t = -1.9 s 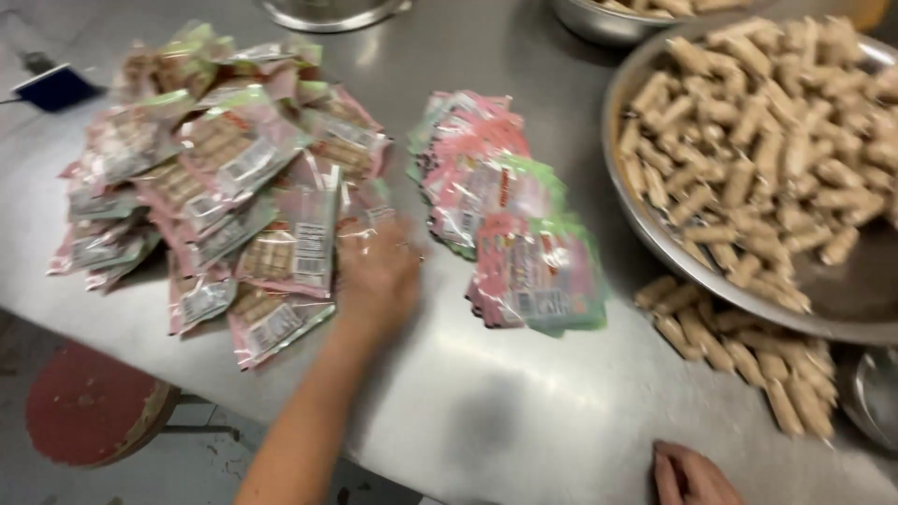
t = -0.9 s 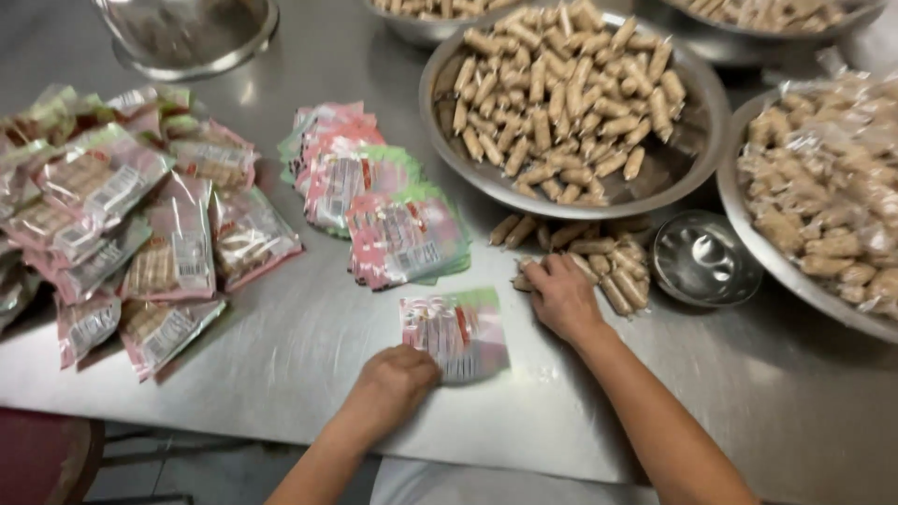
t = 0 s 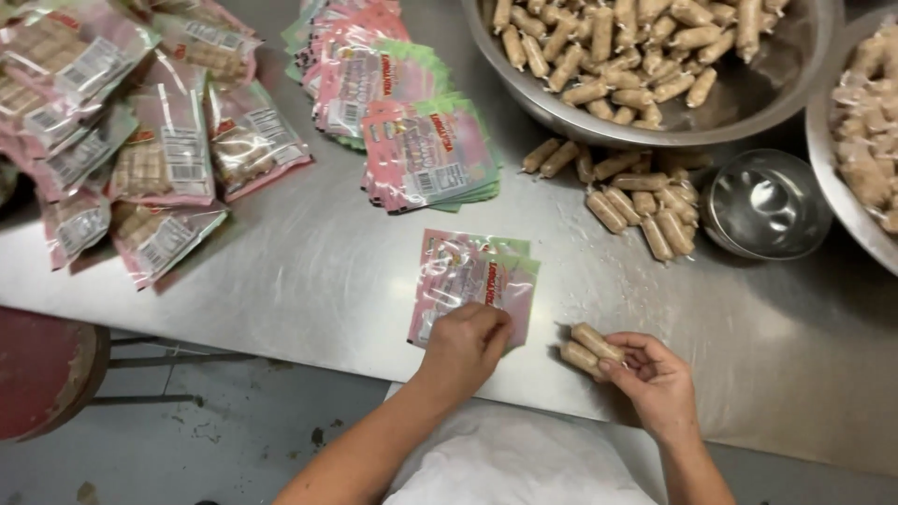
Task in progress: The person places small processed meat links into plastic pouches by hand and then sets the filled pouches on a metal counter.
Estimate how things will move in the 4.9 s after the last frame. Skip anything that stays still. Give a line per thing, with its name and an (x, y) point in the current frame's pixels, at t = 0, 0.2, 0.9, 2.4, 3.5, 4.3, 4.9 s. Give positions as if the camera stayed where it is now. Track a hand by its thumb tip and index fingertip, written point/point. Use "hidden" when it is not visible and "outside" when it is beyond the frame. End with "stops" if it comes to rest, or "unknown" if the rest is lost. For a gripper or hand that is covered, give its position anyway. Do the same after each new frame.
pink and green plastic pouch: (480, 299) (504, 328) (550, 322) (555, 365) (548, 360) stops
pair of meat links: (589, 351) (592, 355) hidden (541, 362) (534, 362) hidden hidden
pair of meat links: (665, 236) (665, 236) (665, 236) (663, 225) (581, 343) hidden hidden
meat link: hidden hidden hidden hidden (680, 238) (690, 240) (582, 330)
left hand: (502, 329)/(507, 326) (532, 353)/(535, 357) (597, 391)/(602, 400) (562, 318)/(556, 313) (550, 317)/(546, 312) (542, 336)/(526, 322) (551, 309)/(543, 307)
right hand: (602, 368)/(608, 343) (603, 376)/(620, 360) (570, 374)/(568, 352) (646, 244)/(671, 231) (604, 362)/(606, 327) (682, 249)/(702, 245) (589, 345)/(600, 328)

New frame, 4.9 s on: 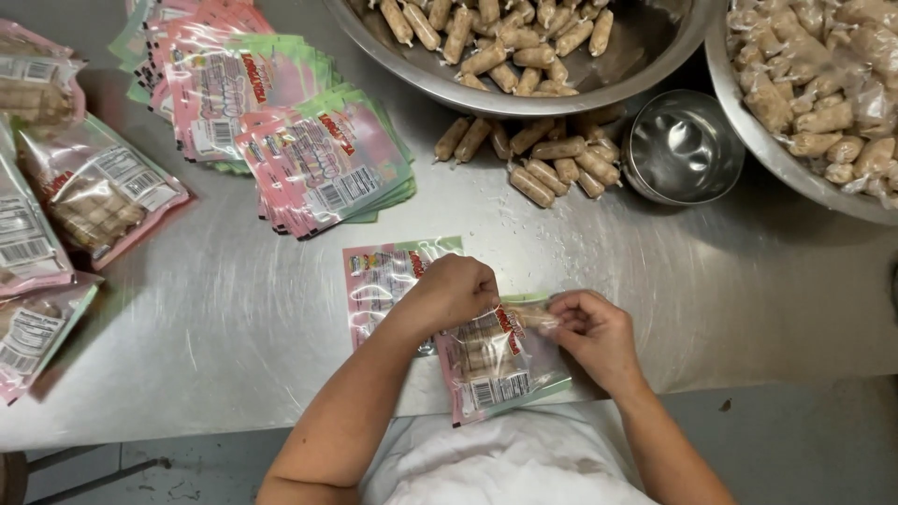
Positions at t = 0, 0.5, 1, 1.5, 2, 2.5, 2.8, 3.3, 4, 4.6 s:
pink and green plastic pouch: (502, 358) (506, 355) (492, 354) (265, 303) stops
pink and green plastic pouch: (393, 288) (393, 288) (393, 288) (393, 288) (412, 296) (446, 325) (446, 330) (488, 363) (478, 358) (474, 359)
pair of meat links: (537, 182) (537, 182) (537, 182) (537, 184) (540, 263) (551, 336) (514, 349) (476, 361) (463, 363) (460, 367)
pair of meat links: hidden hidden hidden hidden hidden hidden hidden hidden (567, 170) (529, 186)
left hand: (497, 305)/(490, 304) (501, 303)/(491, 303) (433, 341)/(445, 347) (366, 281)/(373, 275) (459, 309)/(454, 309) (478, 362)/(482, 364) (480, 358)/(476, 363) (471, 304)/(460, 311) (446, 295)/(445, 306) (451, 298)/(438, 310)
right hand: (544, 330)/(551, 310) (514, 341)/(526, 281) (638, 322)/(631, 284) (546, 186)/(541, 169) (548, 275)/(542, 252) (565, 352)/(568, 328) (529, 359)/(530, 336) (499, 389)/(500, 374) (562, 188)/(558, 182) (540, 201)/(542, 202)

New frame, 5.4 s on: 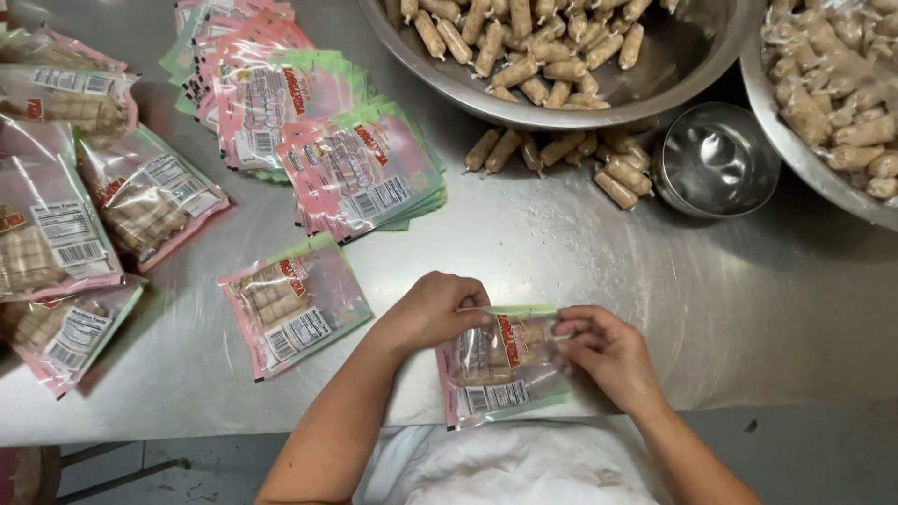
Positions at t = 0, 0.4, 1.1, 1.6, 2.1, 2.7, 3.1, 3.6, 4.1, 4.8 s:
pink and green plastic pouch: (501, 365) (502, 366) (497, 360) (496, 364) (500, 361) (499, 366) (500, 368) (421, 358) (285, 318) (283, 303)
pair of meat links: (522, 337) (488, 345) hidden hidden hidden hidden hidden hidden hidden hidden
meat link: hidden hidden (568, 250) (532, 321) (472, 329) hidden hidden hidden hidden hidden
meat link: hidden hidden (559, 233) (601, 233) stops
left hand: (488, 319)/(483, 313) (486, 323)/(480, 319) (479, 325)/(473, 316) (479, 307)/(473, 307) (481, 305)/(475, 304) (482, 366)/(481, 348) (526, 412)/(516, 389) (380, 370)/(386, 370) (388, 307)/(377, 278) (403, 222)/(395, 203)
right hand: (560, 349)/(560, 315) (560, 306)/(561, 268) (581, 258)/(573, 224) (538, 335)/(540, 317) (554, 295)/(537, 281) (539, 374)/(539, 291) (553, 417)/(540, 320) (610, 399)/(617, 377) (640, 292)/(636, 291) (619, 188)/(626, 179)

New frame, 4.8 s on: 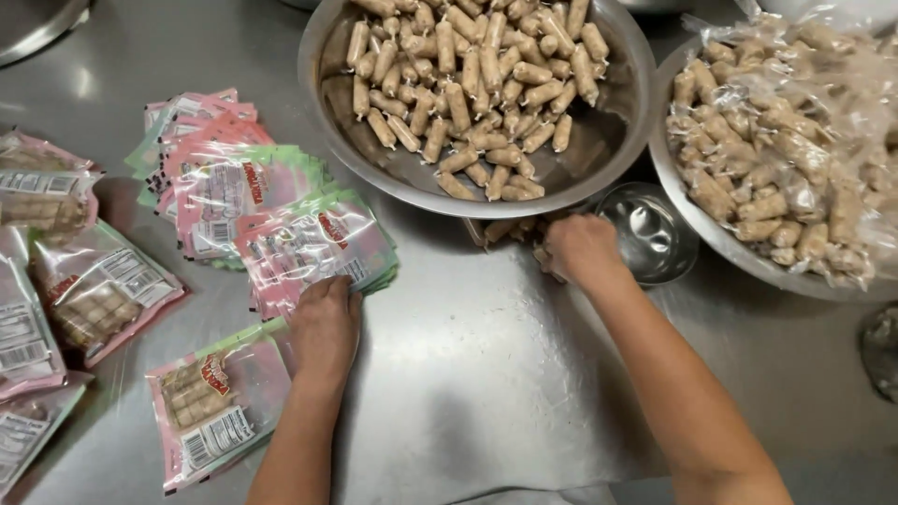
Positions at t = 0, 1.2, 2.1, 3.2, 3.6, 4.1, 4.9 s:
pink and green plastic pouch: (316, 252) (434, 393) (436, 399) (448, 448) (449, 441) stops
meat link: (542, 304) (542, 304) (542, 304) (542, 304) (542, 304) (530, 276) (473, 412)
pair of meat links: hidden hidden (498, 402) (448, 448) (439, 452) (433, 450) hidden
left hand: (357, 299)/(348, 282) (485, 427)/(471, 408) (477, 420)/(473, 423) (433, 376)/(424, 387) (422, 385)/(418, 387) (414, 383)/(411, 390) (430, 385)/(431, 384)
right hand: (558, 259)/(564, 250) (545, 239)/(539, 245) (511, 417)/(512, 387) (480, 476)/(484, 478) (556, 241)/(559, 238) (542, 291)/(546, 292) (500, 411)/(494, 386)

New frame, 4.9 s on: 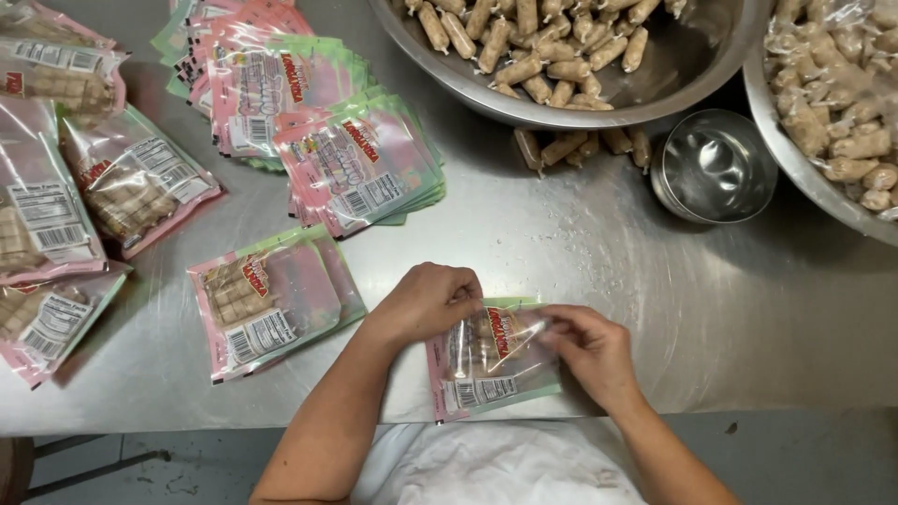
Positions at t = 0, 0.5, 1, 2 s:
pink and green plastic pouch: (492, 358) (493, 367) (494, 338) (487, 351)
left hand: (476, 306)/(475, 306) (473, 314)/(462, 320) (475, 309)/(462, 313) (475, 294)/(470, 301)
right hand: (543, 338)/(540, 313) (575, 267)/(568, 259) (614, 160)/(629, 97) (582, 344)/(585, 332)

